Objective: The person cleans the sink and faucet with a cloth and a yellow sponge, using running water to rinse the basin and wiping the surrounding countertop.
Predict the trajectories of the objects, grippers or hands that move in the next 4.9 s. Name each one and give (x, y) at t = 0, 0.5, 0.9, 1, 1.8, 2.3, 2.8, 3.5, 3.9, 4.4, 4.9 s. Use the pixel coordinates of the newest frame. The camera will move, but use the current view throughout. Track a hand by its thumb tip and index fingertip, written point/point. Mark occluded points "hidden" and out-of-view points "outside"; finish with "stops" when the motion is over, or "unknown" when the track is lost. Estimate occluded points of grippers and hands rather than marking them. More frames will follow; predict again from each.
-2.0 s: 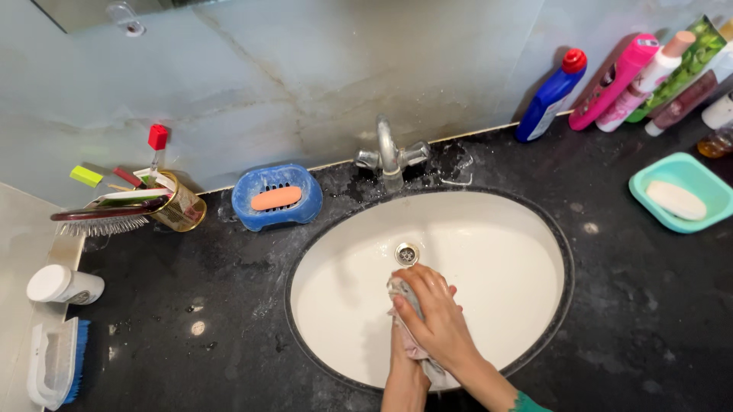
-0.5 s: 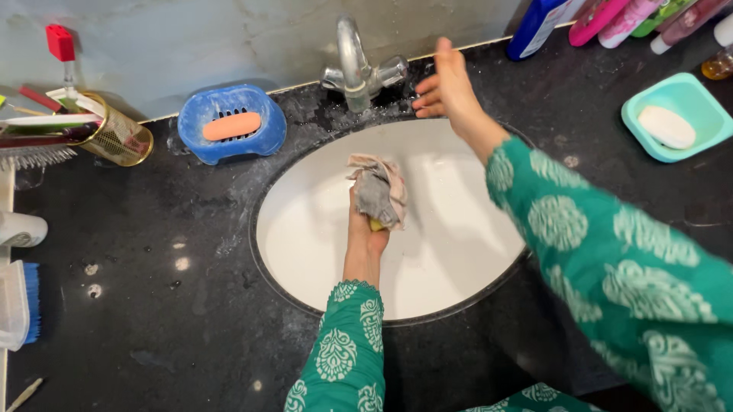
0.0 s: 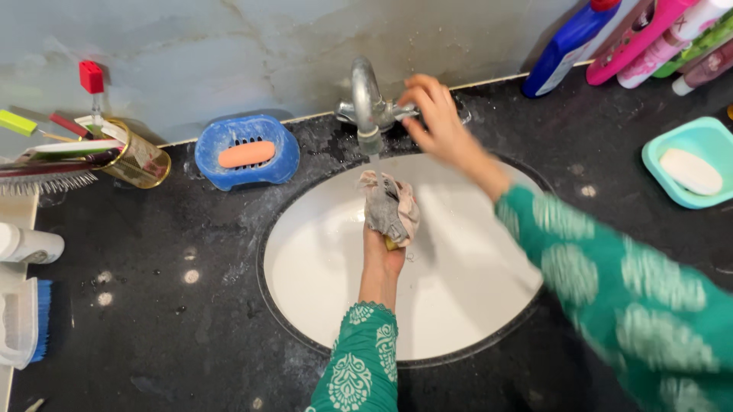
grey-pink cloth: (389, 207) (402, 198) (378, 247) (389, 258) (366, 266) (347, 274) (353, 274) (369, 275) (406, 245) (398, 264) (424, 284)
yellow sponge: (392, 243) (387, 231) (382, 270) (370, 277) (384, 297) (365, 303) (366, 300) (382, 304) (377, 278) (381, 276) (407, 303)
left hand: (374, 200)/(388, 191) (352, 214)/(385, 206) (343, 251)/(375, 234) (332, 269)/(358, 253) (359, 270)/(379, 249) (336, 276)/(362, 256) (333, 275)/(350, 260) (344, 266)/(398, 249) (338, 267)/(365, 252) (383, 251)/(374, 258) (418, 294)/(385, 279)
right hand: (409, 123)/(404, 104) (418, 169)/(400, 175) (388, 258)/(389, 250) (390, 257)/(394, 268) (383, 276)/(366, 261) (361, 284)/(348, 260) (417, 130)/(403, 97) (379, 291)/(378, 281) (434, 235)/(413, 231) (404, 257)/(403, 278) (428, 269)/(428, 269)

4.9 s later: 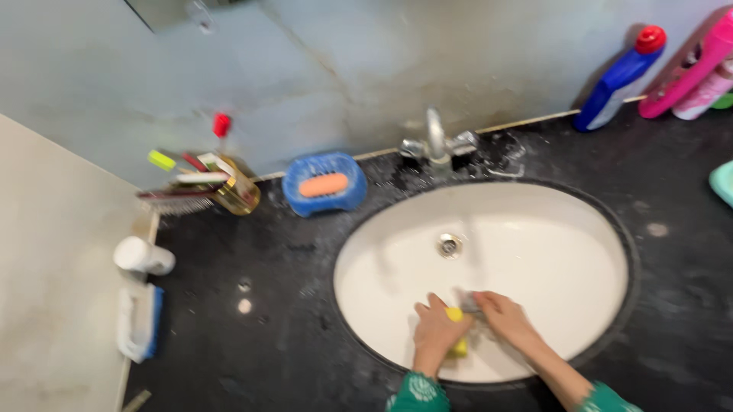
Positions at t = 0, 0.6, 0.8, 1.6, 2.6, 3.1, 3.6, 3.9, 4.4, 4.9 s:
grey-pink cloth: (474, 311) (302, 282) (206, 278) (181, 272) (428, 281) (458, 311) (443, 287) (417, 336) (410, 313) (413, 292)
yellow sponge: (457, 331) (196, 279) (148, 234) (174, 225) (166, 222) stops
left hand: (468, 320)/(436, 304) (197, 261)/(183, 259) (161, 224)/(113, 221) (177, 208)/(142, 193) (378, 270)/(377, 264) (398, 279)/(400, 273) (380, 261)/(387, 261) (382, 262)/(389, 260) (357, 240)/(366, 239) (356, 231)/(374, 233)
right hand: (478, 295)/(478, 296) (312, 263)/(301, 278) (206, 251)/(208, 269) (179, 250)/(180, 254) (436, 290)/(428, 264) (478, 331)/(458, 331) (448, 306)/(431, 288) (427, 348)/(405, 334) (422, 328)/(401, 324) (417, 303)/(398, 297)

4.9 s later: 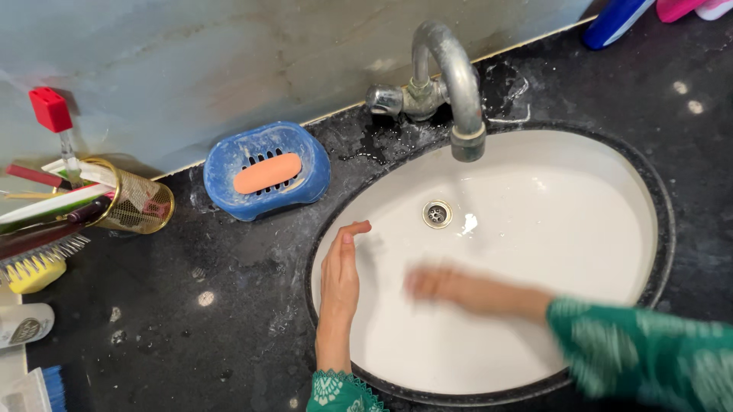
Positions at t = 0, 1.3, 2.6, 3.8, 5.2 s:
grey-pink cloth: (421, 284) (424, 344) (501, 255) (546, 263) (406, 366)
left hand: (346, 234)/(367, 228) (376, 244)/(380, 239) (403, 276)/(392, 254) (397, 268)/(389, 247) (397, 250)/(397, 247)
right hand: (430, 297)/(405, 293) (451, 377)/(414, 342) (492, 257)/(483, 249) (536, 271)/(524, 251) (415, 381)/(408, 364)

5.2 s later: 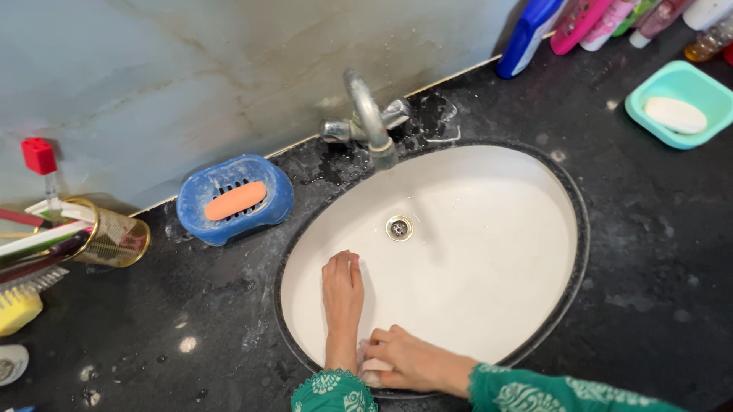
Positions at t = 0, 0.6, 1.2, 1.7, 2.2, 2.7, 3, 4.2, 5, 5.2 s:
grey-pink cloth: (373, 366) (380, 281) (361, 213) (301, 322) (353, 156) (308, 171) (335, 156) (266, 212) (458, 381) (393, 369)
blue soap dish with orange soap: (235, 200) (235, 200) (235, 200) (235, 200) (235, 200) (235, 200) (235, 200) (172, 222) stops
left hand: (354, 260)/(355, 258) (351, 264)/(339, 250) (293, 270)/(293, 252) (248, 275)/(262, 233) (274, 276)/(269, 235) (272, 272)/(272, 235) (267, 275)/(265, 234) (245, 278)/(235, 247) (310, 310)/(306, 275) (335, 299)/(321, 266)
right hand: (381, 378)/(376, 365) (383, 307)/(373, 294) (359, 223)/(360, 213) (316, 339)/(296, 322) (373, 175)/(370, 150) (329, 197)/(308, 180) (339, 182)/(324, 169) (299, 240)/(276, 223) (453, 395)/(433, 374) (405, 379)/(399, 367)

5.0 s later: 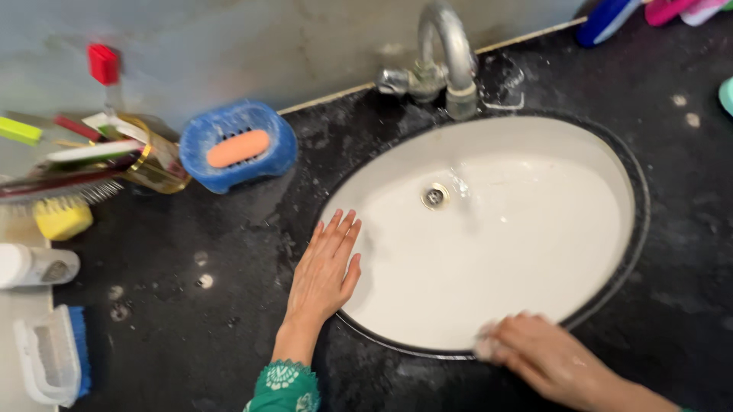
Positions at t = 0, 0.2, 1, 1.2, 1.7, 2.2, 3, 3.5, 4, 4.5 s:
grey-pink cloth: (490, 346) (427, 323) (418, 240) (453, 278) (422, 300) (496, 230) (468, 265) (466, 240) (524, 104) (503, 94)
left hand: (353, 253)/(354, 219) (378, 247)/(369, 214) (387, 269)/(369, 235) (386, 270)/(370, 235) (376, 277)/(378, 249) (392, 254)/(384, 243) (399, 282)/(389, 240) (353, 255)/(355, 245) (351, 253)/(350, 248) (361, 250)/(351, 250)
right hand: (483, 358)/(465, 336) (438, 334)/(433, 322) (426, 269)/(423, 246) (473, 303)/(454, 267) (456, 336)/(437, 307) (488, 258)/(488, 223) (472, 294)/(452, 264) (471, 250)/(460, 237) (537, 120)/(536, 96) (510, 101)/(498, 89)

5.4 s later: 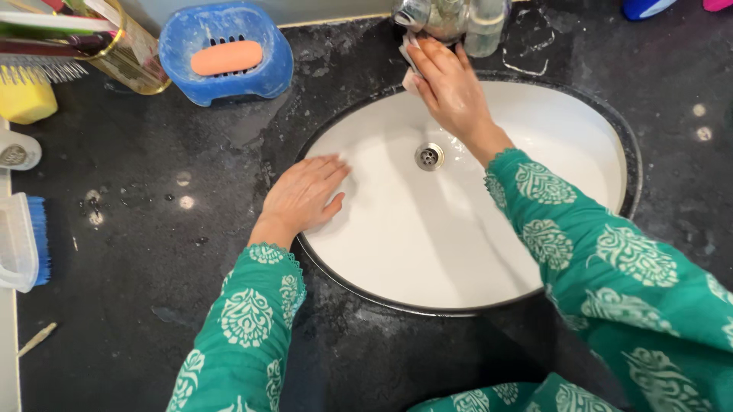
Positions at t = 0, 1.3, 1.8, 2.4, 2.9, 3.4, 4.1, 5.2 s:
grey-pink cloth: (412, 63) (479, 88) (394, 161) (457, 184) (392, 209) (366, 243) (362, 225) (441, 189)
left hand: (342, 196)/(346, 165) (330, 182)/(333, 129) (332, 184)/(336, 129) (330, 183)/(338, 129) (330, 186)/(338, 132) (335, 189)/(342, 134) (332, 189)/(340, 137) (352, 213)/(359, 192)
right hand: (420, 78)/(413, 46) (500, 90)/(486, 52) (378, 169)/(384, 138) (455, 187)/(456, 161) (403, 220)/(378, 203) (378, 265)/(362, 233) (372, 252)/(352, 222) (427, 207)/(437, 177)

